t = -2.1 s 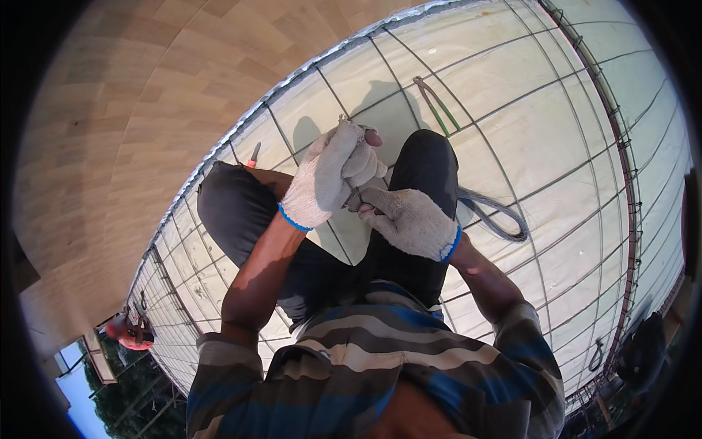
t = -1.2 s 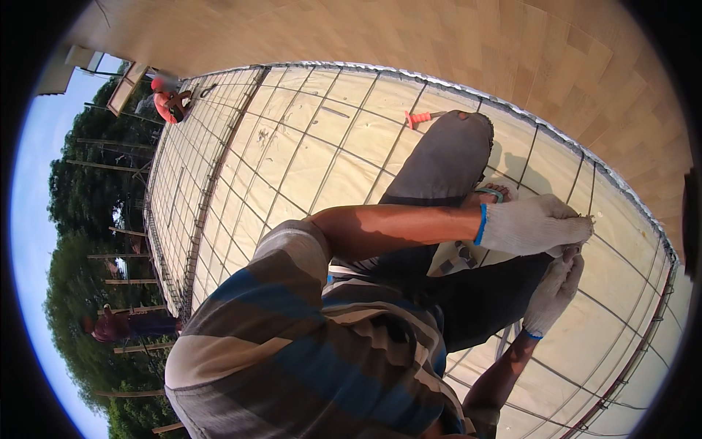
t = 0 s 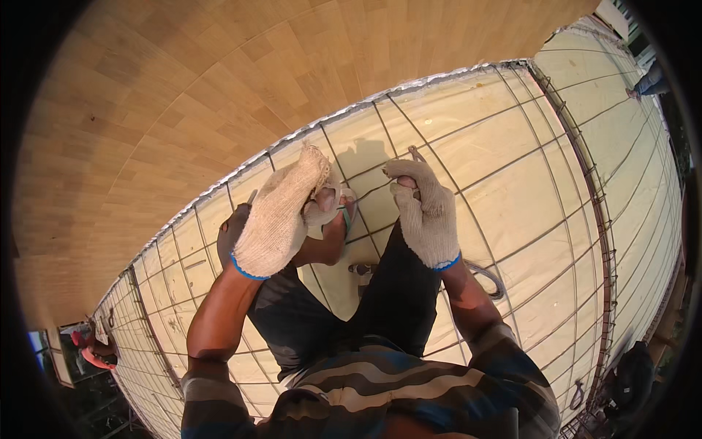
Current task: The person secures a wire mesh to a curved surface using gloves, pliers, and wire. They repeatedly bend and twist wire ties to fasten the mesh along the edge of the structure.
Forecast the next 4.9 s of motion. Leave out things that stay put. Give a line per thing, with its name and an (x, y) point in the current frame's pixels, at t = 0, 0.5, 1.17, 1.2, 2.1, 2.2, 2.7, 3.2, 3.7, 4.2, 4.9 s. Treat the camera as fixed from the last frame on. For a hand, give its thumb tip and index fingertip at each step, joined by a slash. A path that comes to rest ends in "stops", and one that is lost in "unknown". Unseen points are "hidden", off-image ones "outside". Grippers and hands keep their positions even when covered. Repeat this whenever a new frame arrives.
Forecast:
short piece of tie wire: hidden (382, 182) hidden hidden (313, 218) (313, 219) (309, 208) (306, 197) (303, 188) (312, 182) (337, 127)
left hand: (319, 150)/(327, 184) (356, 107)/(348, 159) (364, 154)/(359, 179) (362, 160)/(359, 183) (310, 197)/(318, 201) (307, 198)/(315, 202) (330, 209)/(335, 217) (326, 203)/(332, 210) (296, 183)/(305, 188) (304, 172)/(307, 169) (317, 141)/(315, 142)
right hand: (399, 193)/(394, 177) (408, 207)/(393, 205) (352, 225)/(340, 214) (351, 230)/(339, 221) (386, 106)/(393, 107) (387, 106)/(395, 106) (392, 129)/(396, 136) (237, 182)/(232, 172) (307, 195)/(310, 197) (319, 189)/(312, 196) (349, 137)/(348, 135)

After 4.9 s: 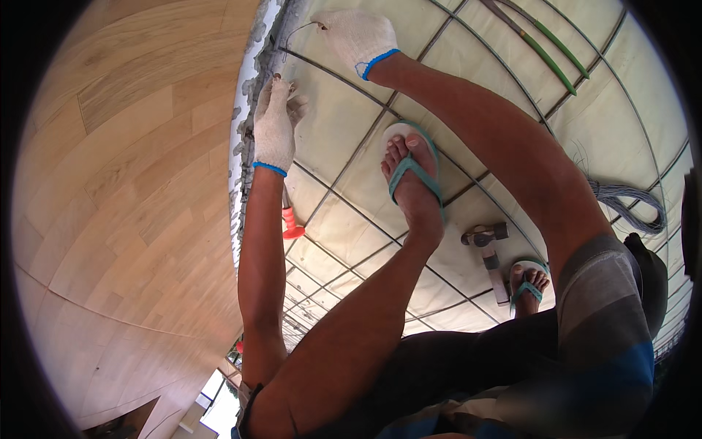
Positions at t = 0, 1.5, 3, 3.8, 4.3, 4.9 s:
short piece of tie wire: (296, 32) (308, 71) hidden (277, 50) stops
left hand: (281, 82)/(285, 78) (284, 74)/(290, 68) (282, 81)/(267, 79) (281, 66)/(284, 64) (281, 64)/(284, 60) (287, 68)/(280, 68)
right hand: (327, 30)/(325, 26) (315, 72)/(318, 81) (296, 28)/(302, 26) (297, 0)/(299, 4) (301, 7)/(302, 10) (296, 14)/(299, 17)

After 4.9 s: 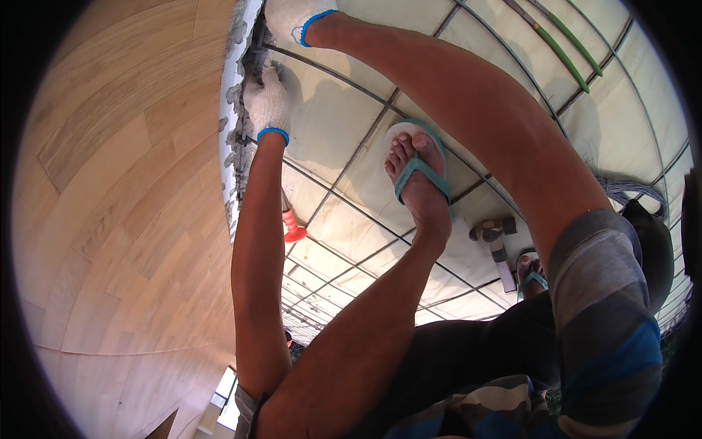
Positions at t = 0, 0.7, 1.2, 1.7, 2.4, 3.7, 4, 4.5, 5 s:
right hand: (275, 9)/(279, 12) (281, 23)/(283, 22) (278, 23)/(279, 24) (268, 25)/(272, 27) (272, 33)/(274, 33) (277, 39)/(277, 36) (276, 35)/(278, 32) (274, 30)/(274, 26) (281, 33)/(281, 30)

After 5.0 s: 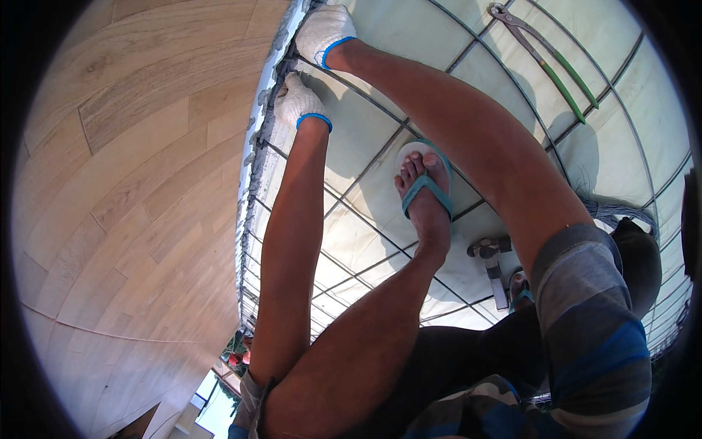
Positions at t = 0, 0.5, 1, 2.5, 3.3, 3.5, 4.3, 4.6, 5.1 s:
left hand: (290, 74)/(298, 79) (291, 75)/(298, 77) (293, 71)/(294, 76) (289, 66)/(292, 65) (285, 82)/(294, 68) stops
right hand: (311, 44)/(311, 41) (315, 44)/(313, 42) (315, 41)/(316, 41) (294, 66)/(294, 57) (291, 83)/(293, 76) (296, 77)/(298, 66) (310, 62)/(311, 60) (310, 64)/(308, 62) (313, 81)/(315, 74)

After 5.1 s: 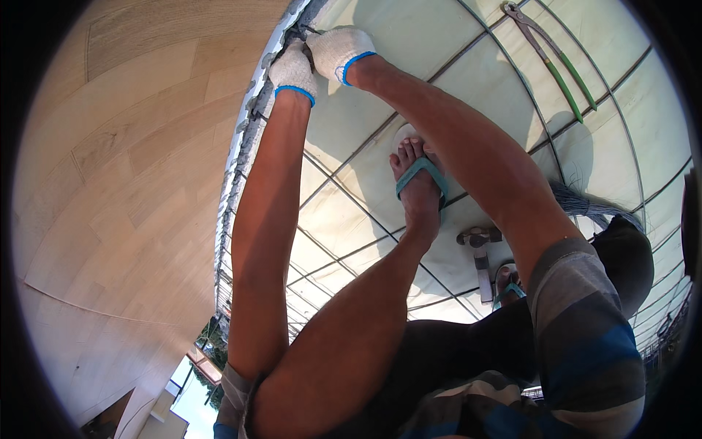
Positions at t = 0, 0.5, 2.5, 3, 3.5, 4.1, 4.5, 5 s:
left hand: (303, 45)/(305, 46) (303, 48)/(309, 47) (306, 54)/(304, 56) (306, 62)/(302, 61) (307, 44)/(305, 59) (300, 51)/(305, 53) (298, 45)/(308, 44) (300, 46)/(313, 43)
right hand: (321, 59)/(323, 53) (324, 65)/(322, 62) (301, 53)/(321, 51) (298, 50)/(319, 46) (307, 49)/(320, 46) (318, 45)/(316, 44) (315, 57)/(318, 55) (495, 36)/outside

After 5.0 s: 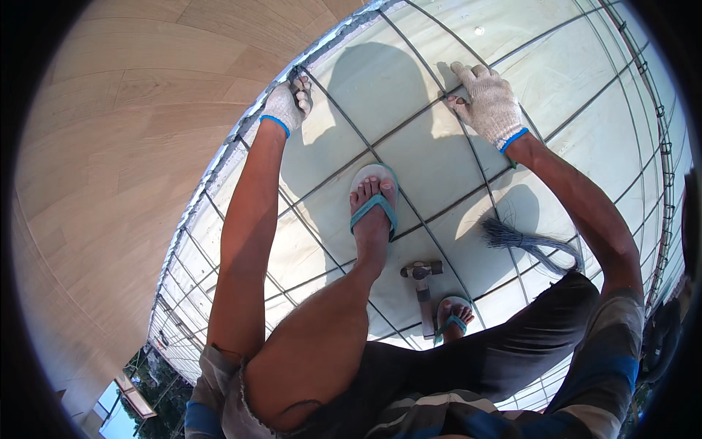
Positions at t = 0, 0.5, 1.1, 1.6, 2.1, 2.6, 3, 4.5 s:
green-handled pliers: (492, 117) (488, 113) (432, 117) (350, 108) (332, 114) (330, 111) (331, 107) (310, 121)
left hand: (289, 84)/(302, 83) (295, 85)/(298, 82) (301, 82)/(303, 92) (309, 78)/(304, 89) (300, 83)/(302, 93) stops
right hand: (452, 99)/(454, 69) (489, 135)/(500, 107) (430, 129)/(428, 127) (341, 113)/(342, 120) (319, 119)/(332, 127) (323, 115)/(328, 114) (323, 111)/(328, 110) (293, 129)/(288, 139)

